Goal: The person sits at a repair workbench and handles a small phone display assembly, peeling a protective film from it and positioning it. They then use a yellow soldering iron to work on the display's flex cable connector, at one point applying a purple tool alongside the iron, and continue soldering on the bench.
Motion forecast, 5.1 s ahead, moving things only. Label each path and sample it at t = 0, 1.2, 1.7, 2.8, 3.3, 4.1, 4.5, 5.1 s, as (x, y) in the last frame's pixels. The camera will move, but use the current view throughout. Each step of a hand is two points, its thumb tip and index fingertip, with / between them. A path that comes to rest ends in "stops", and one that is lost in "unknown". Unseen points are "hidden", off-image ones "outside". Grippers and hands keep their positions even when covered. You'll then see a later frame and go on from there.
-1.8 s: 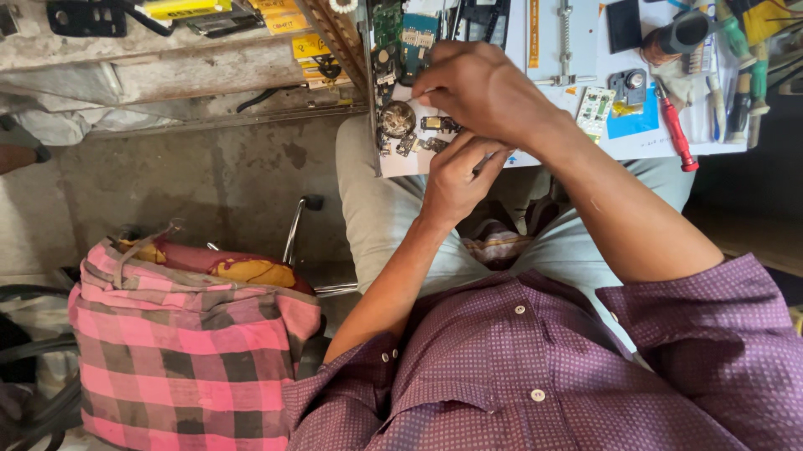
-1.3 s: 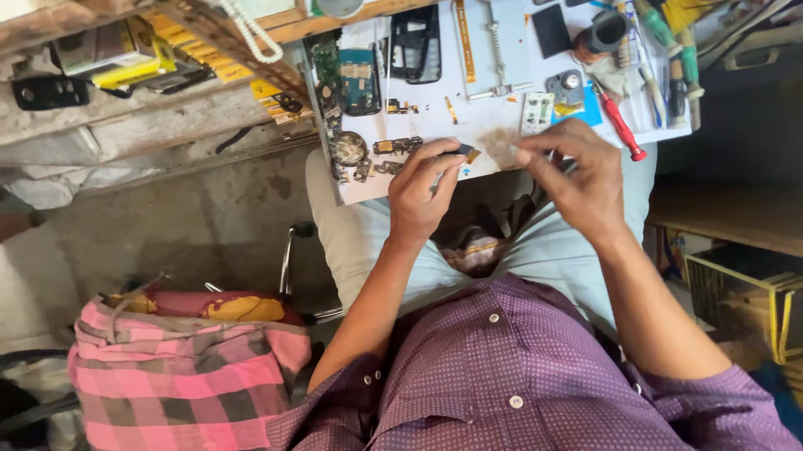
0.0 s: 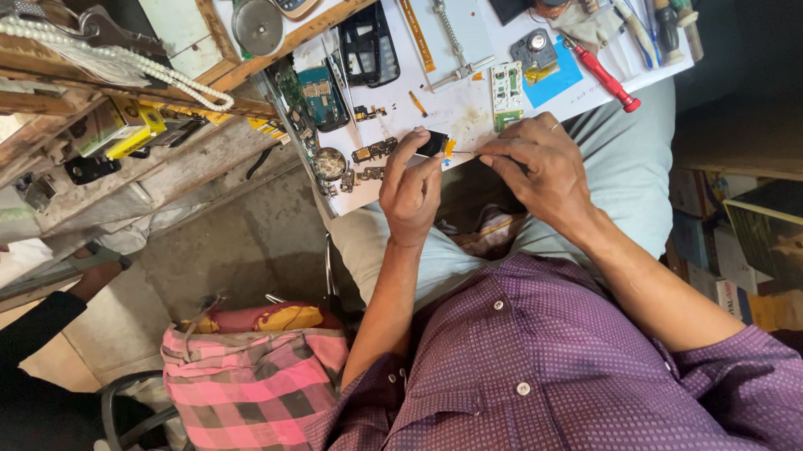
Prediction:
small phone display with orange flex cable: (433, 144) (434, 141) (434, 140) (421, 145) (419, 146) (436, 123) (425, 122) (435, 114)
left hand: (436, 158)/(437, 156) (439, 155)/(434, 154) (435, 153)/(433, 150) (424, 150)/(415, 145) (424, 151)/(414, 137) (443, 133)/(426, 117) (433, 136)/(415, 119) (438, 132)/(422, 117)
right hand: (489, 162)/(485, 147) (484, 161)/(484, 149) (493, 159)/(493, 146) (505, 111)/(510, 104) (553, 231)/(561, 230) (796, 86)/(759, 106) outside outside

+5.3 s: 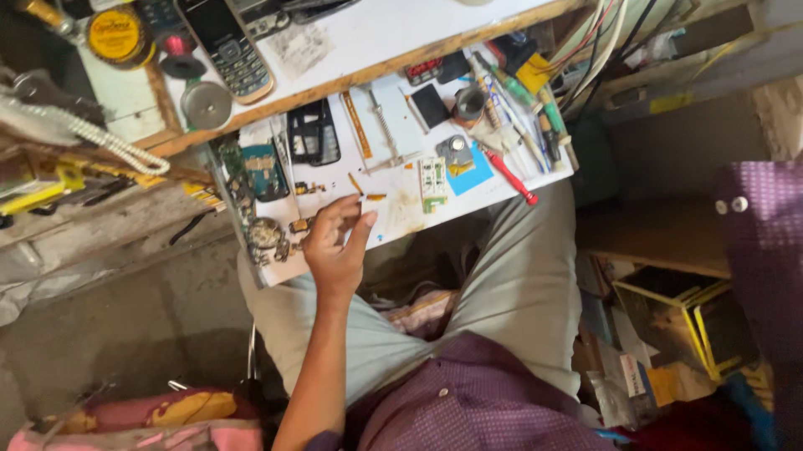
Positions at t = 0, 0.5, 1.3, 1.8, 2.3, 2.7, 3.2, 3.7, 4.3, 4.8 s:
small phone display with orange flex cable: (366, 204) (355, 202) (375, 233) (378, 233) (376, 239) stops
yellow soldering iron: hidden hidden (658, 194) (546, 225) (490, 234) (479, 234) stops
left hand: (371, 216)/(355, 198) (360, 214)/(342, 190) (371, 243)/(356, 222) (375, 243)/(365, 225) (372, 245)/(365, 239) stops
right hand: (576, 59)/(559, 70) (671, 96)/(640, 89) (691, 227)/(664, 186) (506, 219)/(555, 213) (442, 230)/(476, 223) (435, 230)/(465, 221) (435, 231)/(465, 221) (435, 232)/(464, 223) (438, 230)/(468, 219) (439, 228)/(467, 217)

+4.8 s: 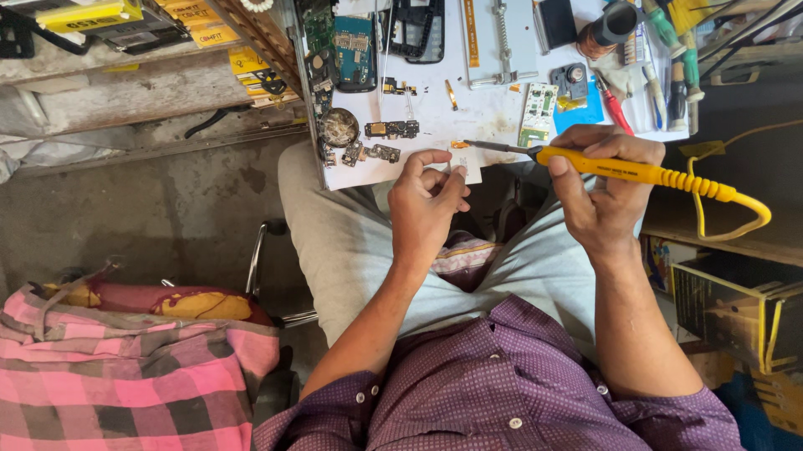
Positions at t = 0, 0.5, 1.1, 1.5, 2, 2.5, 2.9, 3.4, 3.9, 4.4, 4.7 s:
right hand: (555, 159)/(601, 150) (554, 157)/(600, 151) (552, 156)/(598, 148) (553, 155)/(597, 148) (551, 154)/(596, 148) (549, 153)/(593, 146) (548, 154)/(592, 148) (544, 153)/(589, 146) stops

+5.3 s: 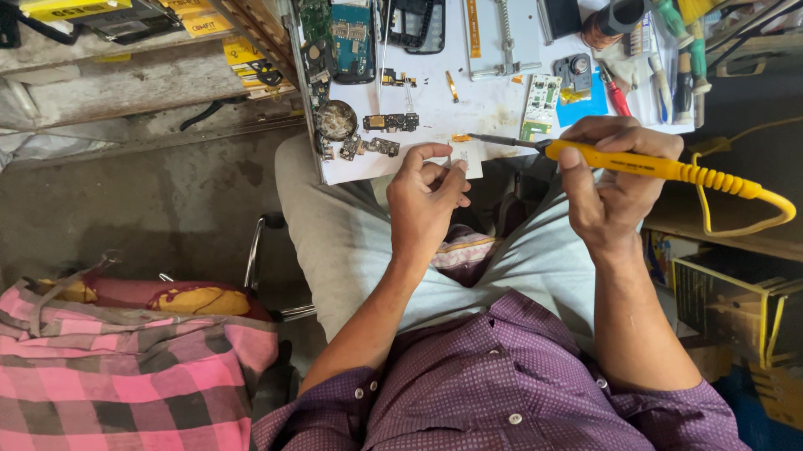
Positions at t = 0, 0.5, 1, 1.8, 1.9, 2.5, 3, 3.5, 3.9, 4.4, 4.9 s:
small phone display with orange flex cable: (467, 159) (466, 159) (466, 158) (466, 160) (466, 159) (466, 158) (466, 159) (465, 158) (466, 157) (463, 158) (461, 134)
yellow soldering iron: (624, 162) (617, 160) (615, 160) (613, 159) (613, 158) (611, 157) (609, 156) (605, 156) (633, 154) (722, 179) (729, 155)
right hand: (566, 149)/(613, 141) (560, 148)/(606, 147) (557, 147)/(603, 144) (556, 147)/(600, 144) (557, 146)/(600, 143) (552, 147)/(598, 141) (549, 147)/(595, 142) (546, 146)/(592, 140) (574, 138)/(627, 136) (670, 155)/(717, 167) (688, 135)/(731, 145)

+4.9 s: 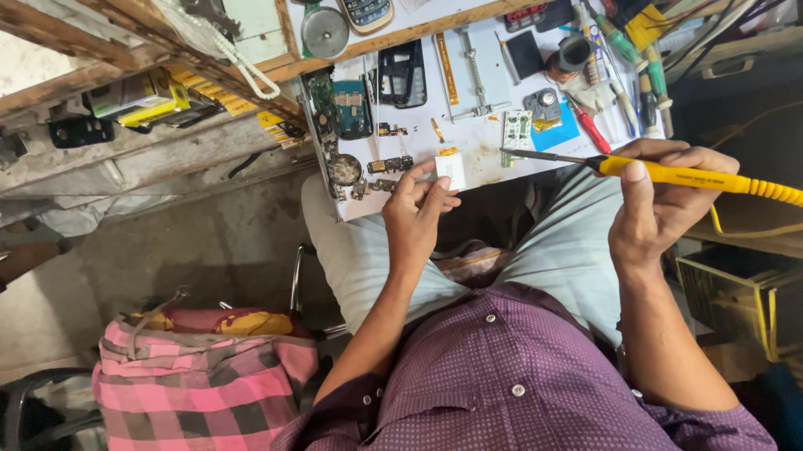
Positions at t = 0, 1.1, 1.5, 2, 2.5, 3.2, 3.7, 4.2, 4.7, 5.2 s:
small phone display with orange flex cable: (450, 170) (438, 163) (435, 167) (430, 173) (428, 197) (429, 198) (434, 195) stops
yellow soldering iron: (671, 174) (675, 169) (648, 178) (624, 188) (596, 215) (574, 230) (572, 205) (562, 203) stops
left hand: (445, 180)/(436, 164) (434, 177)/(425, 174) (439, 185)/(434, 179) (437, 183)/(428, 164) (422, 196)/(414, 188) (421, 199)/(415, 190) (425, 197)/(419, 190) stops
right hand: (634, 160)/(673, 165) (642, 158)/(667, 157) (613, 169)/(639, 167) (580, 180)/(607, 174) (538, 205)/(573, 189) (519, 213)/(545, 202) (515, 192)/(538, 182) (505, 190)/(528, 179) stops

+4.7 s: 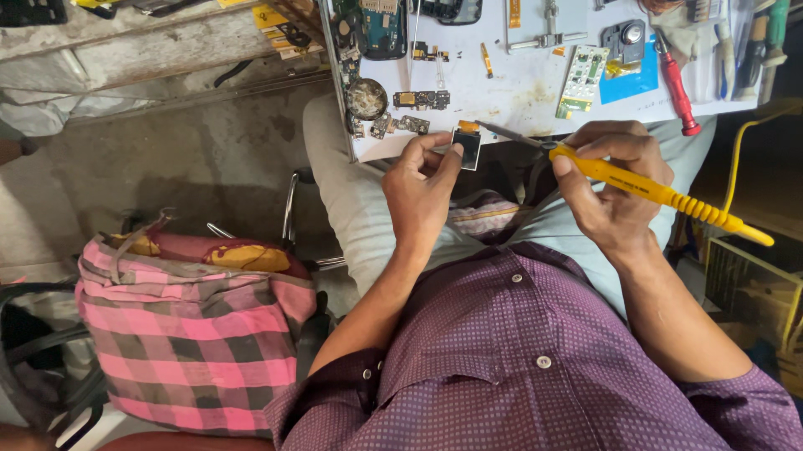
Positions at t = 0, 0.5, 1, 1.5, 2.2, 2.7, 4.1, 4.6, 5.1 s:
yellow soldering iron: (624, 180) (623, 179) (622, 179) (620, 180) (620, 182) (617, 182) (609, 184) stops
right hand: (557, 156)/(592, 148) (557, 156)/(591, 150) (554, 156)/(587, 149) (553, 157)/(585, 153) (552, 158)/(584, 149) (550, 156)/(581, 151) (543, 158)/(574, 152) stops

